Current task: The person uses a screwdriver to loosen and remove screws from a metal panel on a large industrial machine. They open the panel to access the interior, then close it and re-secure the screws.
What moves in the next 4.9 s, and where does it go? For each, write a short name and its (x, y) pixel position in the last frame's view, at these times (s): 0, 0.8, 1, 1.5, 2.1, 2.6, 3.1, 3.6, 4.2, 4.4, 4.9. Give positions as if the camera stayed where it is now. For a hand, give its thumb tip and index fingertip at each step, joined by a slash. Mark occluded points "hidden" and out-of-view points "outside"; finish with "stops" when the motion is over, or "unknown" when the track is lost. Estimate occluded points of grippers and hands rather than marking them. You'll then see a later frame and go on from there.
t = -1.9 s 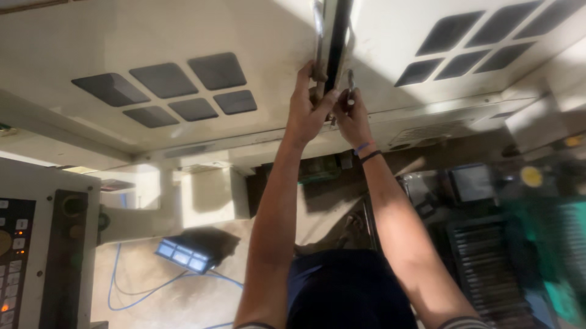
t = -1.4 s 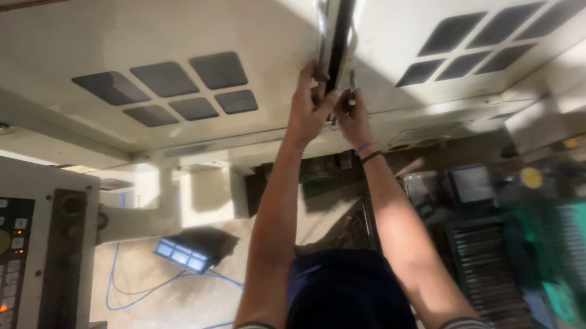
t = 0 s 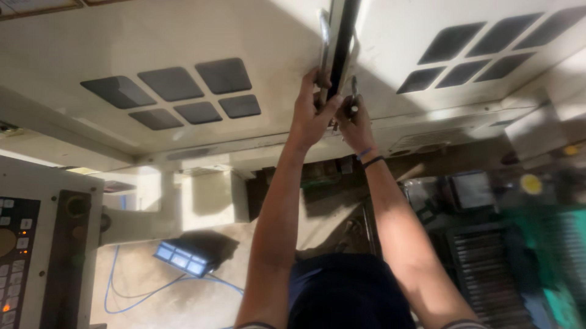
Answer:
left hand: (338, 96)/(322, 68) (335, 95)/(324, 71) (334, 94)/(323, 70) (333, 88)/(321, 65) (337, 83)/(325, 76) (338, 83)/(327, 75) stops
right hand: (337, 108)/(343, 106) (357, 94)/(346, 109) (356, 91)/(345, 109) (342, 96)/(338, 105) (362, 89)/(347, 106) (360, 89)/(348, 106) (362, 93)/(348, 106) (345, 98)/(344, 102) (338, 99)/(340, 105) stops

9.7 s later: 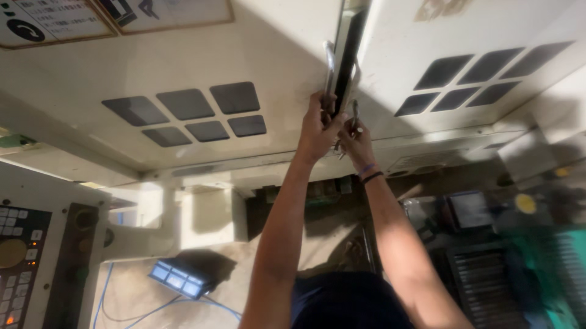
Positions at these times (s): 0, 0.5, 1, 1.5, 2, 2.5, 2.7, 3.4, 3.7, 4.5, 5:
right hand: (340, 128)/(345, 130) (335, 127)/(345, 131) (337, 130)/(345, 133) (339, 123)/(344, 133) (339, 124)/(342, 134) (340, 123)/(345, 135) (340, 122)/(345, 133) (366, 112)/(351, 132) stops

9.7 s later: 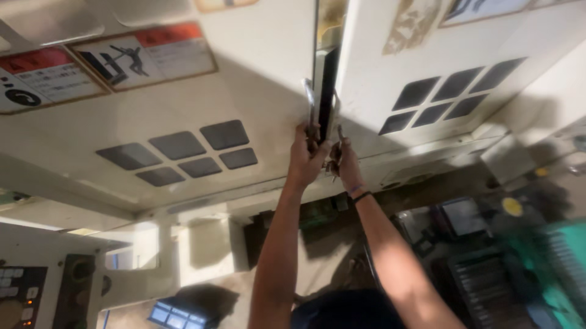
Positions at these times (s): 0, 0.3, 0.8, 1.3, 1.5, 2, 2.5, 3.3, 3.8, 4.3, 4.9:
right hand: (349, 137)/(337, 153) (348, 136)/(340, 155) (349, 136)/(340, 153) (348, 136)/(338, 155) (349, 137)/(337, 154) (348, 136)/(338, 154) (349, 137)/(339, 155) (350, 137)/(340, 154) (350, 138)/(340, 155) (335, 146)/(333, 148) (330, 150)/(331, 157)

